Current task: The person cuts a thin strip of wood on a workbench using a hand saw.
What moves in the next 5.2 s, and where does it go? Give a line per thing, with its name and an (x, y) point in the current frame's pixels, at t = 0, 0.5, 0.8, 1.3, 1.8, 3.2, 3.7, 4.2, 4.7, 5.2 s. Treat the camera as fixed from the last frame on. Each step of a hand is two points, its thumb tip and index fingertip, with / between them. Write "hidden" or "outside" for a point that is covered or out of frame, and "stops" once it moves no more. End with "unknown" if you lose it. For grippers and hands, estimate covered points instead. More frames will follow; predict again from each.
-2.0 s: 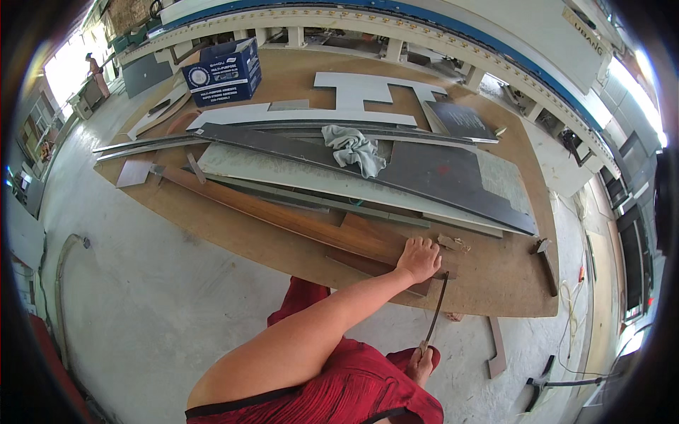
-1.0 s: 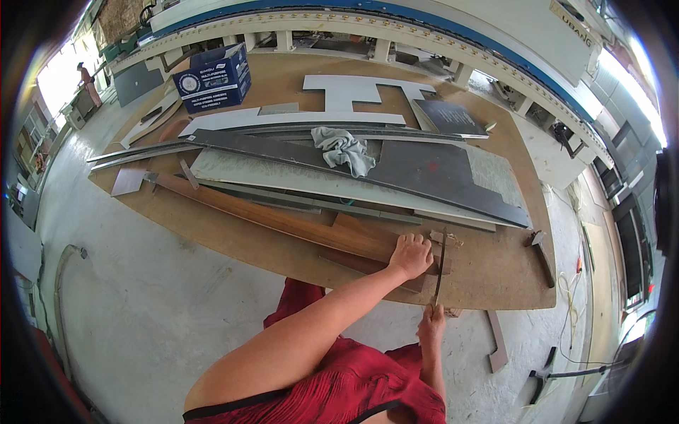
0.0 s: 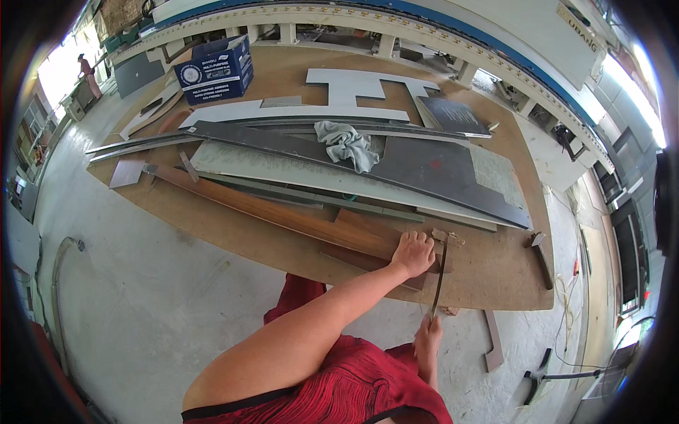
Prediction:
thin hand saw with wooden handle: (440, 283) (438, 300) (440, 274) (443, 269) (431, 289) (444, 275) (444, 268) (441, 271) (436, 293) (435, 304)
right hand: (425, 316)/(425, 322) (422, 332)/(422, 335) (428, 309)/(426, 315) (429, 301)/(429, 308) (418, 320)/(420, 325) (432, 310)/(430, 312) (432, 305)/(430, 306) (428, 308)/(426, 311) (423, 326)/(422, 331) (421, 336)/(420, 339)

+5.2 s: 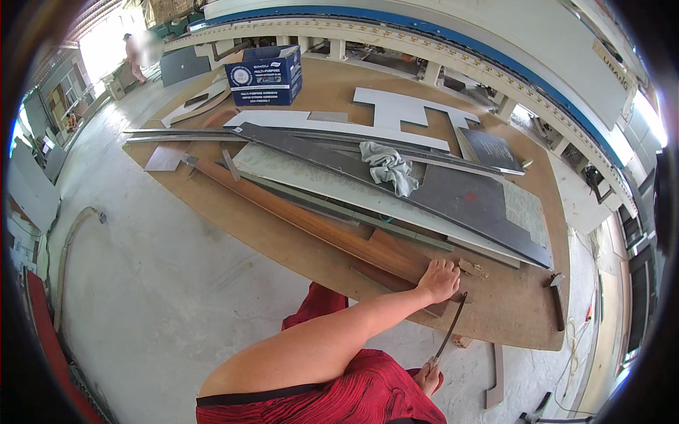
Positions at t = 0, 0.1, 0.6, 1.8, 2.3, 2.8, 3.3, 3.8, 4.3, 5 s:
thin hand saw with wooden handle: (450, 333) (455, 320) (451, 334) (456, 327) (459, 326) (462, 303) (460, 313) (452, 327) (449, 337) (452, 315)
right hand: (431, 362)/(429, 365) (436, 351)/(433, 357) (431, 362)/(430, 365) (438, 355)/(438, 355) (430, 356)/(432, 355) (443, 339)/(441, 343) (442, 346)/(440, 349) (433, 355)/(433, 359) (429, 363)/(427, 366) (432, 345)/(431, 349)

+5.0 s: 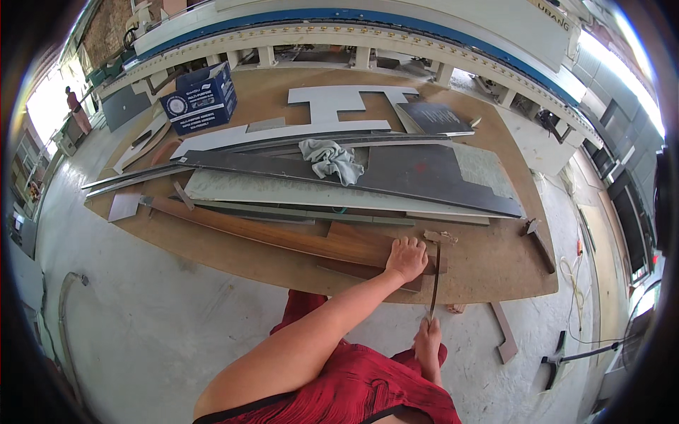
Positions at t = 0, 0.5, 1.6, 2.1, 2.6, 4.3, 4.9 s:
thin hand saw with wooden handle: (436, 288) (437, 283) (440, 281) (441, 280) (441, 278) (443, 272) (434, 275)
right hand: (424, 321)/(424, 325) (423, 320)/(423, 325) (426, 318)/(425, 322) (426, 316)/(423, 320) (430, 310)/(427, 314) (436, 309)/(433, 311) (422, 307)/(422, 306)

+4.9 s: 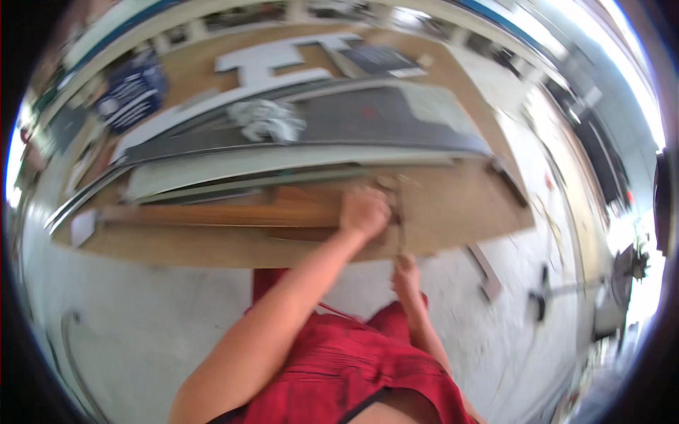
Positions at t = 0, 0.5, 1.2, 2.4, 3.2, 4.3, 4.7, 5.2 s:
thin hand saw with wooden handle: (401, 226) (402, 225) (409, 242) (409, 260) (407, 224) (408, 224) (407, 244) (406, 257)
right hand: (395, 262)/(394, 261) (397, 263)/(399, 266) (403, 282)/(404, 285) (404, 295)/(406, 295) (402, 267)/(403, 272) (404, 264)/(406, 269) (401, 283)/(405, 285) (401, 293)/(403, 294)

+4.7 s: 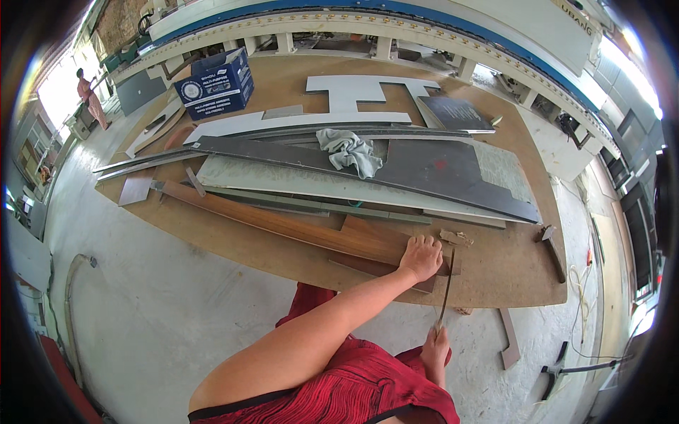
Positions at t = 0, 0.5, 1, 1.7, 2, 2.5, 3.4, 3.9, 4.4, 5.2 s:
thin hand saw with wooden handle: (447, 293) (443, 304) (441, 313) (446, 290) (443, 304) (445, 291) (451, 290) (449, 308) (434, 330) (442, 275)
right hand: (431, 327)/(433, 330) (429, 336)/(430, 338) (426, 343)/(429, 343) (432, 324)/(432, 328) (429, 334)/(430, 338) (432, 326)/(432, 328) (440, 321)/(439, 323) (435, 340)/(439, 332) (417, 362)/(418, 363) (430, 308)/(431, 317)

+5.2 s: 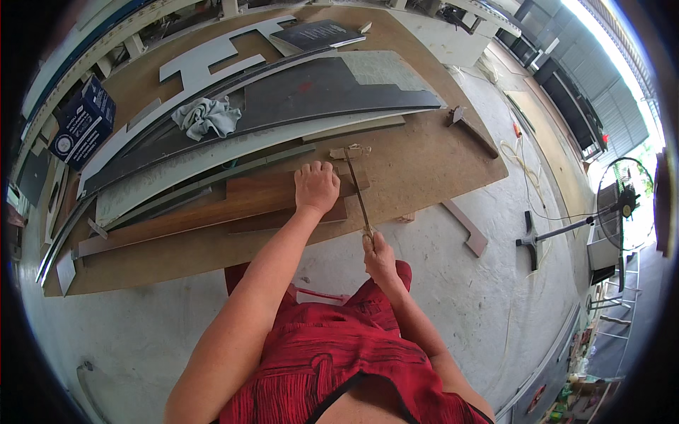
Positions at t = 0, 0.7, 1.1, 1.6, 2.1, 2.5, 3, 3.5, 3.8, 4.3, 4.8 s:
thin hand saw with wooden handle: (360, 198) (364, 194) (369, 194) (370, 193) (374, 203) (382, 219) (379, 208) (371, 196) (373, 216) (373, 226) (376, 230)
right hand: (363, 236)/(370, 243) (364, 228)/(370, 232) (370, 234)/(373, 238) (375, 235)/(374, 233) (378, 239)/(377, 243) (386, 256)/(387, 258) (383, 249)/(383, 249) (378, 243)/(378, 245) (376, 255)/(378, 259) (376, 263)/(381, 265) (378, 266)/(383, 270)

